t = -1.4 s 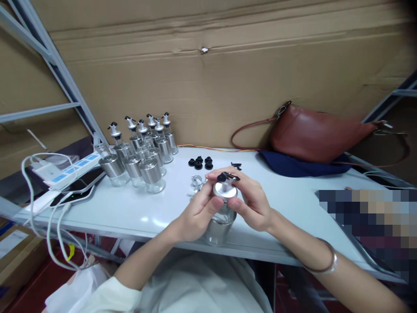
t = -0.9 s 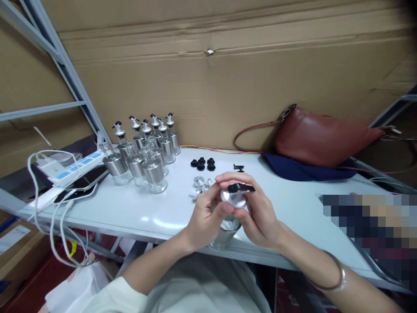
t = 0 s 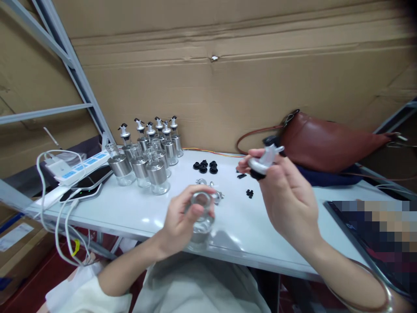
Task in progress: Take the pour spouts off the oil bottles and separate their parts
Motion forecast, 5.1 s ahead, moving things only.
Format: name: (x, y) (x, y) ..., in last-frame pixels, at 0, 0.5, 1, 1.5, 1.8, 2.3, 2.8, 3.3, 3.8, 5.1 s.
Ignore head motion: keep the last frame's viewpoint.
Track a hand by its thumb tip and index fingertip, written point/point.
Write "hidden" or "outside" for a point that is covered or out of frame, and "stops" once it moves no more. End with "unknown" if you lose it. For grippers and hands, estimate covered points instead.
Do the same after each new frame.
glass oil bottle with steel sleeve: (201, 222) (128, 179) (130, 166) (131, 162) (134, 157) stops
silver pour spout: (264, 162) (170, 198) (161, 181) (179, 180) (213, 168) (216, 178) (224, 183) (216, 198) (220, 201) (224, 194)
black spout lever: (279, 150) (165, 193) (157, 179) (175, 174) (214, 161) (216, 170) (228, 175) (221, 189) (224, 189) (250, 177)
black rubber stopper: (257, 174) hidden hidden hidden hidden (215, 186) (219, 195) (212, 202) (216, 208) (219, 201)
left hand: (196, 206)/(212, 194) (108, 155)/(123, 155) (130, 147)/(135, 146) (131, 150)/(127, 143) (208, 187)/(203, 169) (219, 198)/(217, 179) (221, 205)/(227, 186) (226, 206)/(216, 201) (231, 210)/(219, 204) (228, 210)/(219, 199)
right hand: (269, 165)/(250, 154) (164, 203)/(167, 207) (154, 184)/(156, 189) (173, 184)/(171, 179) (207, 174)/(210, 176) (220, 182)/(218, 183) (227, 184)/(220, 170) (214, 199)/(217, 184) (224, 191)/(228, 191) (261, 173)/(253, 173)

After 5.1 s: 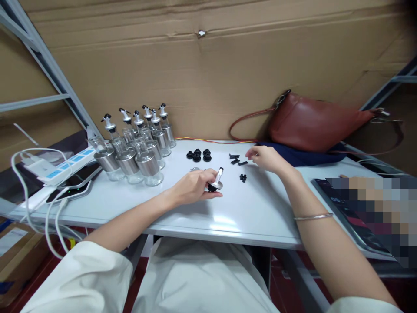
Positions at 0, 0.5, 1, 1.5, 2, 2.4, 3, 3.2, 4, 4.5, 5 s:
silver pour spout: (218, 181) (218, 179) (219, 179) (219, 177) (218, 176) (219, 179) (215, 175) (208, 165) (212, 169) stops
black spout lever: (243, 163) (239, 162) (235, 161) hidden hidden hidden hidden (236, 161) stops
small black spout cap: (221, 170) (222, 170) (223, 169) (224, 172) (223, 168) (223, 169) (226, 163) (235, 149) (240, 164) (241, 171) (241, 171)
black rubber stopper: (212, 188) (212, 185) (213, 186) (214, 184) (214, 181) (214, 185) (216, 186) (209, 176) (210, 179) stops
left hand: (222, 196)/(213, 186) (222, 195)/(217, 181) (221, 192)/(218, 181) (220, 187)/(218, 181) (221, 184)/(215, 175) (222, 195)/(220, 181) (221, 194)/(221, 176) (216, 184)/(213, 169) (215, 186)/(216, 172) stops
right hand: (253, 158)/(245, 159) (248, 162)/(236, 164) (233, 155)/(232, 161) (215, 163)/(228, 176) (215, 158)/(228, 172) (215, 159)/(226, 175) (224, 150)/(234, 167) (232, 146)/(237, 153) (239, 167)/(242, 169) (243, 170)/(240, 175) (240, 168)/(242, 175)

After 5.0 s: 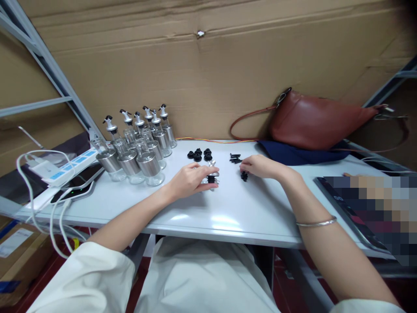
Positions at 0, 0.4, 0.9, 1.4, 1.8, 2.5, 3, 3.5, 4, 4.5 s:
silver pour spout: (212, 170) (212, 169) (213, 169) (213, 169) (213, 170) (215, 176) (215, 165) (216, 168) (207, 164) (208, 160)
black rubber stopper: (211, 179) (211, 180) (211, 180) (212, 180) (212, 181) (213, 182) (210, 166) (210, 167) (202, 163) (202, 160)
left hand: (217, 187)/(218, 173) (217, 186)/(218, 173) (218, 187)/(218, 173) (218, 187)/(218, 173) (217, 188)/(218, 173) (218, 189)/(217, 177) (211, 171)/(205, 165) (211, 172)/(208, 166) (200, 158)/(196, 166) (201, 151)/(197, 168)
right hand: (241, 167)/(243, 174) (242, 169)/(244, 175) (255, 178)/(248, 175) (249, 182)/(240, 176) (249, 180)/(240, 177) (216, 168)/(213, 171) (219, 160)/(217, 164) (215, 168)/(221, 178) (208, 166)/(210, 173) (213, 162)/(210, 161)

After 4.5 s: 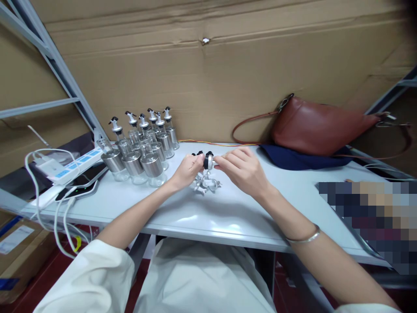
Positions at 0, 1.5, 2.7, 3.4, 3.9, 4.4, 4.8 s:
silver pour spout: (211, 163) (219, 176) (217, 183) (215, 176) (216, 177) (217, 175) (219, 179)
black rubber stopper: (206, 163) (196, 160) stops
left hand: (205, 153)/(200, 170) (201, 163)/(202, 159) (192, 151)/(195, 146) (215, 197)/(216, 169) (213, 196)/(217, 174) (214, 197)/(219, 173) (208, 170)/(206, 148)
right hand: (216, 165)/(214, 164) (223, 178)/(221, 179) (232, 175)/(222, 175) (227, 176)/(216, 172) (226, 173)/(215, 170) (223, 176)/(213, 170) (225, 170)/(215, 166)

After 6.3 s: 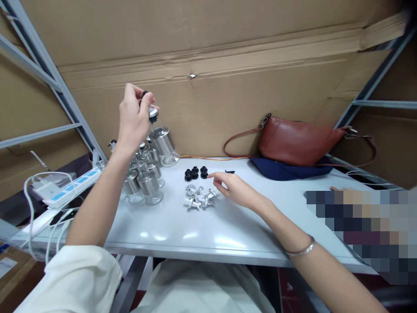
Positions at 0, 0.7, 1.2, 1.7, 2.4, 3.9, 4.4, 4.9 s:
glass oil bottle with steel sleeve: (164, 144) (211, 215) (213, 220) (213, 224) (212, 230) (175, 154) (171, 158) (162, 161)
silver pour spout with black lever: (152, 110) (217, 185) (218, 189) (219, 192) (221, 189) (235, 171) (223, 171) (220, 171)
left hand: (150, 95)/(148, 99) (223, 175)/(219, 176) (209, 194)/(222, 183) (211, 197)/(227, 184) (209, 194)/(232, 190) (191, 138)/(184, 125) (172, 145)/(171, 139) (160, 149)/(160, 144)
right hand: (217, 184)/(207, 180) (235, 182)/(220, 169) (223, 202)/(211, 191) (223, 206)/(209, 194) (224, 205)/(209, 190) (224, 179)/(243, 166) (215, 178)/(224, 161) (214, 178)/(217, 162)

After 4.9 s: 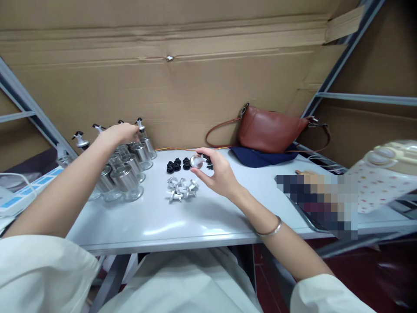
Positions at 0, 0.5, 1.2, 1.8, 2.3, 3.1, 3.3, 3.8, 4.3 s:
silver pour spout with black lever: (198, 162) (198, 165) (192, 179) (187, 180) (187, 180) (186, 181) (187, 181) (187, 179) (184, 175)
left hand: (138, 142)/(137, 136) (194, 177)/(198, 165) (193, 188)/(192, 174) (186, 180)/(189, 170) (185, 181)/(191, 174) (183, 184)/(189, 177) (184, 184)/(190, 177) (184, 183)/(189, 176) (180, 175)/(182, 170)
right hand: (193, 169)/(195, 153) (188, 174)/(196, 160) (183, 190)/(192, 178) (183, 198)/(190, 183) (188, 190)/(191, 184) (181, 196)/(188, 191) (181, 197)/(188, 192) (182, 197)/(188, 191) (185, 185)/(202, 189)

